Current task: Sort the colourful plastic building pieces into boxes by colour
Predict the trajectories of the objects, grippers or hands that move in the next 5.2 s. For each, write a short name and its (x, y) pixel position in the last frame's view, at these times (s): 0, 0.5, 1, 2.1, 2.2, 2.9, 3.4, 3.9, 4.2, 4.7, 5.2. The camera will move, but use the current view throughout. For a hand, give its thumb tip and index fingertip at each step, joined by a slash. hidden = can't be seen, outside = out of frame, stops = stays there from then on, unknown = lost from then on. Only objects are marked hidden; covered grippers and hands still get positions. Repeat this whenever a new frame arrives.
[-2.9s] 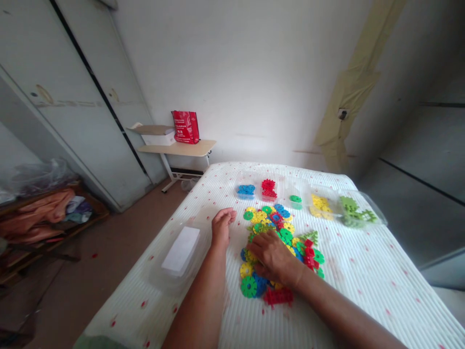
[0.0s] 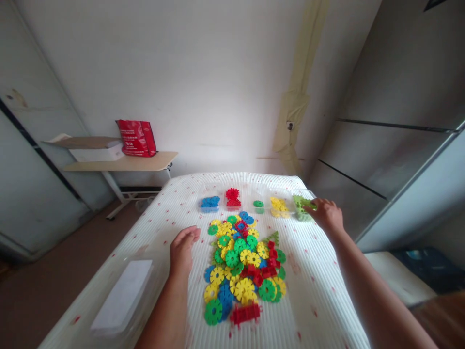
light green square frame piece: (272, 238) (272, 238) (275, 238) (222, 258) stops
light green toothed piece: hidden hidden hidden hidden hidden (219, 244) (219, 244) (219, 244) (219, 244) (219, 243) (229, 237)
right hand: (306, 206)/(311, 205) (275, 217)/(271, 217) (280, 240)/(272, 238) (229, 259)/(226, 258) (234, 256)/(232, 256) (238, 248)/(232, 243) (252, 246)/(247, 244) (233, 261)/(233, 257) (239, 244)/(241, 247) (224, 248)/(220, 240) (230, 244)/(225, 233)

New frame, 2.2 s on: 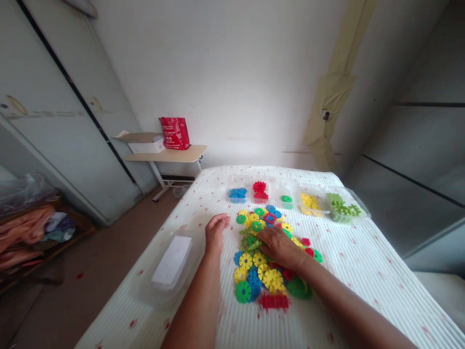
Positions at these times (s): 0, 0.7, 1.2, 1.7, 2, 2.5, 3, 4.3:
light green square frame piece: (251, 242) (249, 243) (249, 243) (249, 243) (249, 243) (249, 243) (249, 243) (334, 245)
light green toothed piece: hidden (249, 233) (249, 233) (249, 233) (249, 233) (247, 232) (257, 227) (276, 249)
left hand: (226, 218)/(226, 216) (226, 218)/(226, 215) (226, 218)/(226, 216) (226, 218)/(226, 216) (226, 218)/(226, 216) (226, 218)/(226, 215) (226, 218)/(226, 215) (235, 221)/(235, 218)
right hand: (262, 246)/(260, 245) (266, 239)/(260, 234) (280, 239)/(275, 237) (262, 250)/(261, 247) (268, 235)/(269, 239) (252, 237)/(248, 229) (259, 234)/(253, 223) (331, 248)/(328, 235)

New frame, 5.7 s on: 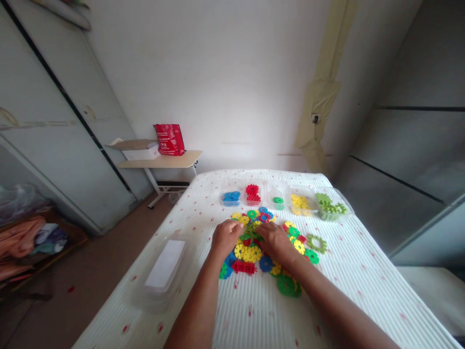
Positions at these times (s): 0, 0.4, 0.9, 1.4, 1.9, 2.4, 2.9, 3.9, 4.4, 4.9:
light green toothed piece: (251, 233) (248, 234) (250, 230) (251, 229) (249, 227) (279, 225) (304, 242) stops
left hand: (243, 227)/(242, 233) (229, 226)/(230, 233) (228, 226)/(229, 233) (228, 227)/(230, 233) (229, 226)/(230, 230) stops
right hand: (261, 240)/(256, 236) (257, 234)/(256, 237) (258, 222)/(253, 221) (258, 230)/(250, 224) (254, 229)/(250, 222) (282, 230)/(276, 221) (306, 244)/(302, 236) (313, 247)/(307, 234) (310, 246)/(306, 233) (313, 247)/(312, 241)

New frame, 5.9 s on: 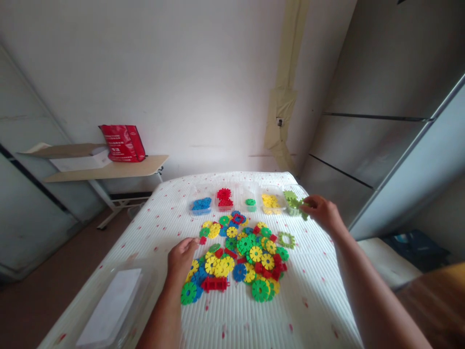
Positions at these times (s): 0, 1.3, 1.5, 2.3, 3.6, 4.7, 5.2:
light green square frame piece: (286, 239) (289, 240) (298, 214) (293, 201) hidden hidden hidden
pile of colourful plastic pieces: (235, 256) (235, 256) (235, 256) (235, 256) (233, 266) stops
left hand: (198, 240)/(198, 243) (197, 240)/(198, 242) (197, 240)/(198, 243) (197, 239)/(199, 242) (209, 238)/(213, 233) (208, 244)/(212, 241) (199, 241)/(205, 236)
right hand: (301, 208)/(302, 207) (293, 245)/(287, 237) (302, 222)/(298, 214) (299, 205)/(296, 205) (223, 250)/(217, 235) (235, 223)/(237, 221) (236, 211)/(236, 212)

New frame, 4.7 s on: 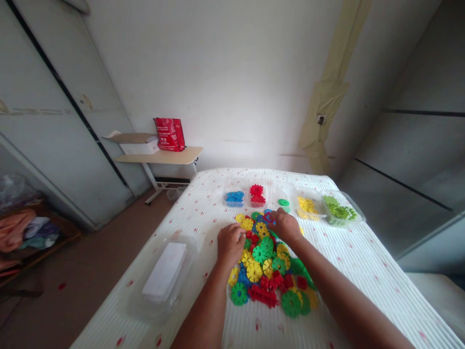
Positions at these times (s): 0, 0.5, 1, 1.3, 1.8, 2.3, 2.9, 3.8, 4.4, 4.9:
red plastic building piece: hidden hidden hidden hidden hidden hidden hidden hidden (278, 248) (280, 211)
red plastic building piece: hidden hidden hidden hidden hidden (251, 246) (243, 237) (245, 242) (247, 240) (249, 243)
left hand: (243, 235)/(246, 233) (235, 230)/(240, 227) (247, 231)/(250, 224) (236, 241)/(245, 234) (253, 250)/(263, 238) (249, 248)/(255, 244) (242, 242)/(247, 235) (243, 245)/(251, 239) (243, 246)/(249, 232) (246, 247)/(254, 234)
right hand: (270, 220)/(271, 218) (274, 208)/(273, 209) (282, 235)/(278, 229) (288, 237)/(283, 237) (306, 234)/(302, 234) (304, 237)/(298, 235) (304, 237)/(298, 235) (297, 237)/(289, 235) (284, 244)/(277, 247) (282, 213)/(280, 212)

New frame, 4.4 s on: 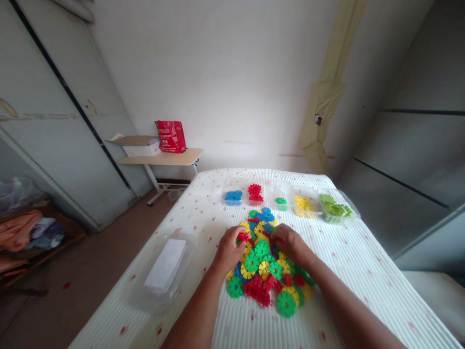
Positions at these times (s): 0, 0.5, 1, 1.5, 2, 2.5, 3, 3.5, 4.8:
red plastic building piece: (274, 244) (275, 209) (257, 193) hidden hidden hidden hidden hidden hidden
red plastic building piece: (243, 237) (246, 239) (249, 240) (246, 235) (243, 229) (260, 188) (257, 192) stops
left hand: (240, 243)/(246, 229) (243, 243)/(251, 231) (243, 245)/(254, 230) (246, 244)/(259, 233) (244, 232)/(249, 214) (258, 190)/(263, 179) (250, 245)/(267, 232) (241, 247)/(254, 251) (237, 244)/(244, 232)
right hand: (279, 240)/(272, 243) (278, 210)/(276, 210) (272, 188)/(261, 182) (304, 238)/(298, 237) (304, 238)/(298, 240) (303, 237)/(299, 241) (301, 237)/(298, 242) (290, 233)/(284, 233) (253, 217)/(250, 213)

